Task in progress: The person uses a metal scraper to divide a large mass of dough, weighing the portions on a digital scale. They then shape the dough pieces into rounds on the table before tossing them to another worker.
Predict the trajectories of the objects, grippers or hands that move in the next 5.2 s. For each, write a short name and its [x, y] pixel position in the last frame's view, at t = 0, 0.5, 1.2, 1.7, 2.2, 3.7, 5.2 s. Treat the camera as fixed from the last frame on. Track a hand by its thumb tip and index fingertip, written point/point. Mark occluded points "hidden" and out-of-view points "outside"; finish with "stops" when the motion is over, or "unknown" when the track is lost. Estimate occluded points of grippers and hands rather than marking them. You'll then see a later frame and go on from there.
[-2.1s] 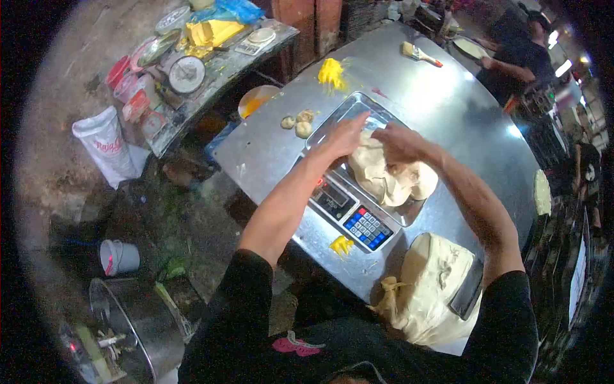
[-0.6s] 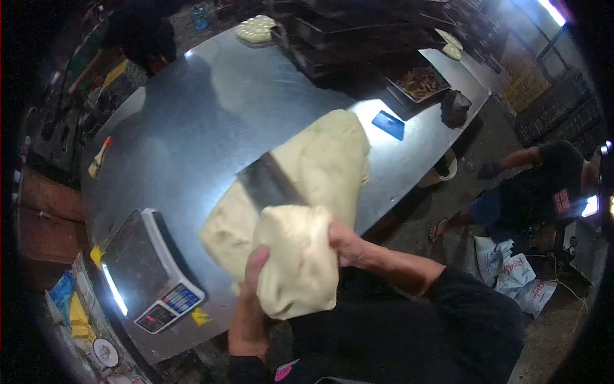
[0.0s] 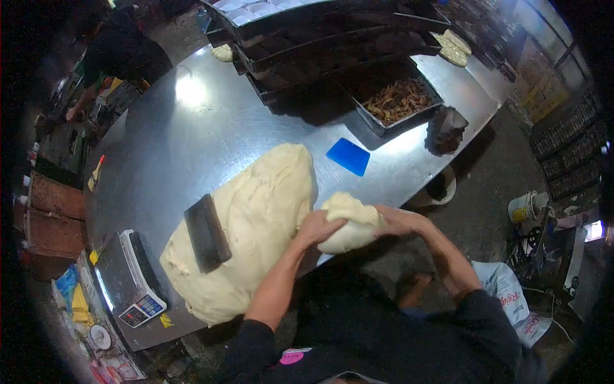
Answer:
pale dough portion: [347, 225] [345, 225] [355, 227] [352, 181] [362, 224] [354, 162] [354, 218]
blue plastic scraper: [348, 156] [347, 122] stops
left hand: [344, 219]/[335, 210] [342, 223]/[316, 205] [381, 214]/[361, 202] [363, 158]/[337, 152] [390, 194]/[373, 202] [363, 145]/[348, 133] [380, 151]/[371, 133]
right hand: [372, 218]/[368, 194] [343, 174]/[338, 155] [387, 204]/[384, 199] [363, 146]/[360, 134] [392, 185]/[394, 188] [402, 125]/[377, 128] [355, 176]/[345, 155]

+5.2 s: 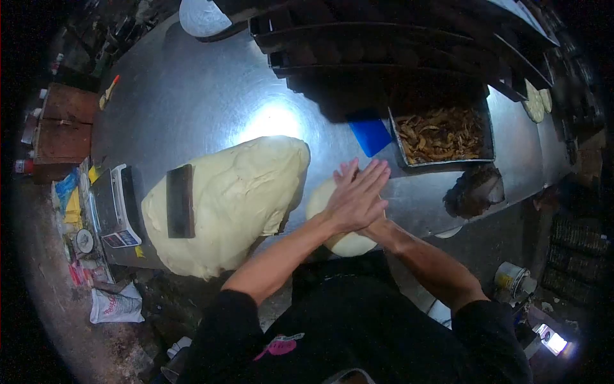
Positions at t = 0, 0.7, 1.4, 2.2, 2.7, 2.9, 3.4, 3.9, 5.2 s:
pale dough portion: [343, 216] [354, 208] [272, 151] [131, 68] stops
pale dough portion: hidden hidden hidden hidden hidden hidden hidden [193, 269] [182, 332]
metal dough scraper: [180, 202] [180, 202] [181, 203] [181, 205] [174, 213] [154, 226] [147, 248] [140, 260] [156, 238]
left hand: [379, 205]/[382, 176] [351, 206]/[348, 180] [125, 217]/[127, 191] [185, 312]/[188, 309] [166, 277]/[160, 270] [162, 269]/[156, 264] [169, 256]/[161, 244] [184, 281]/[178, 274] [175, 335]/[180, 315]
right hand: [342, 210]/[343, 179] [344, 223]/[353, 194] [152, 218]/[154, 169] [180, 181]/[205, 175] [164, 197]/[176, 183] [149, 217]/[153, 198] [152, 248]/[148, 239] [144, 264]/[141, 255] [154, 240]/[150, 219]

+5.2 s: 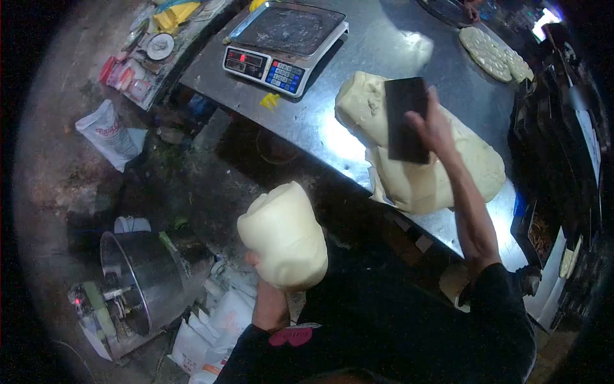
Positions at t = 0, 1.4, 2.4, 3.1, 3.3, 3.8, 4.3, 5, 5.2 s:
pale dough portion: [284, 236] [282, 23] stops
metal dough scraper: [407, 120] hidden [416, 118] [370, 81] [390, 59] [300, 16] [309, 73] [431, 113] [435, 116]
left hand: [305, 238]/[334, 214] [269, 6]/[273, 14] [357, 115]/[355, 91] [335, 99]/[338, 92] [298, 54]/[298, 46] [270, 16]/[274, 12] outside [359, 125]/[358, 96] [345, 120]/[350, 94]
right hand: [403, 119]/[418, 101] [297, 12]/[311, 8] [425, 124]/[436, 123] [380, 88]/[400, 68] [393, 67]/[417, 56] [303, 14]/outside [318, 76]/[332, 53] [437, 116]/[448, 109] [442, 120]/[455, 109]

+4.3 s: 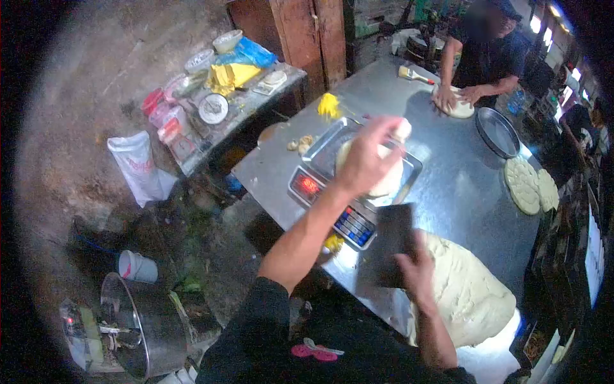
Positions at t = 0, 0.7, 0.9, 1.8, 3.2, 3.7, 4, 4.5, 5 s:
pale dough portion: [372, 173] [372, 173] [372, 173] [372, 173] [458, 262] [505, 353] [492, 363] [507, 358] [480, 373]
metal dough scraper: [389, 246] [472, 275] [475, 277] [470, 273] stops
left hand: [402, 149]/[402, 131] [415, 292]/[421, 268] [407, 292]/[416, 267] [344, 145]/[346, 139] [453, 235]/[458, 228] [501, 366]/[503, 354] [523, 343]/[521, 333] [523, 351]/[522, 339] [503, 364]/[492, 359]
right hand: [400, 259]/[415, 233] [476, 282]/[486, 273] [478, 284]/[491, 272] [427, 209]/[437, 188] [470, 303]/[501, 262] [508, 363]/[510, 361] [501, 376]/[492, 375] [525, 350]/[525, 343] [499, 372]/[495, 367]

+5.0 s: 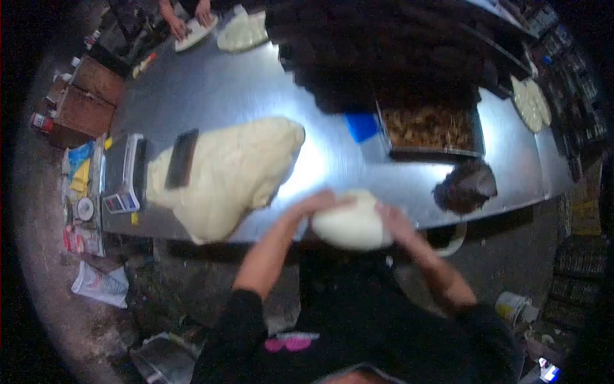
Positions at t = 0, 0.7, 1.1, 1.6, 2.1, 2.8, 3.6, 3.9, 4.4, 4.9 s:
pale dough portion: [352, 222] [356, 221] [344, 204] [345, 166] [322, 189] [345, 194] [347, 193] [349, 204] [133, 145] [155, 60]
left hand: [348, 194]/[336, 197] [356, 207]/[349, 200] [318, 194]/[306, 172] [298, 183]/[309, 161] [287, 159]/[297, 151] [360, 203]/[363, 175] [330, 164]/[325, 158] [344, 198]/[338, 178] [118, 143]/[121, 128] [97, 235]/[99, 225]
right hand: [377, 203]/[380, 199] [364, 206]/[367, 202] [387, 206]/[392, 183] [387, 153]/[350, 144] [353, 174]/[330, 153] [336, 189]/[332, 168] [391, 176]/[392, 172] [353, 200]/[359, 183] [143, 133]/[149, 98] [128, 141]/[128, 128]

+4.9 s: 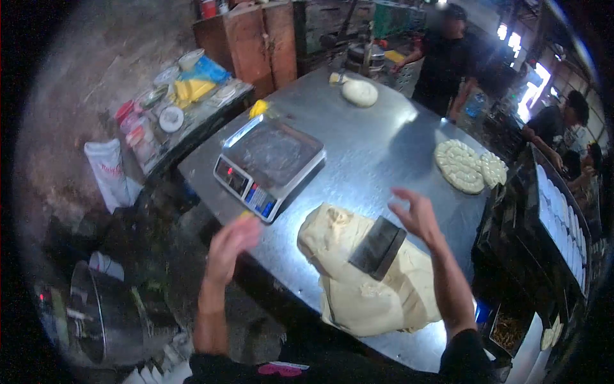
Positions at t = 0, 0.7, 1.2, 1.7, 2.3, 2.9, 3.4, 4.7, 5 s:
pale dough portion: hidden hidden hidden hidden hidden hidden [297, 243] [249, 268] [264, 185]
metal dough scraper: [377, 248] [377, 248] [377, 248] [377, 248] [379, 246] [352, 229] [316, 202] [370, 254] [370, 254]
left hand: [242, 238]/[246, 222] [213, 240]/[213, 236] [232, 143]/[234, 140] [231, 143]/[233, 140] [301, 201]/[304, 184] [333, 219]/[339, 211] [278, 253]/[282, 233] [228, 258]/[239, 247] [235, 169]/[246, 158]
right hand: [392, 202]/[396, 186] [237, 240]/[245, 223] [264, 148]/[272, 136] [254, 145]/[262, 133] [386, 250]/[397, 257] [356, 237]/[369, 235] [323, 215]/[333, 209] [324, 269]/[342, 251] [284, 185]/[288, 183]

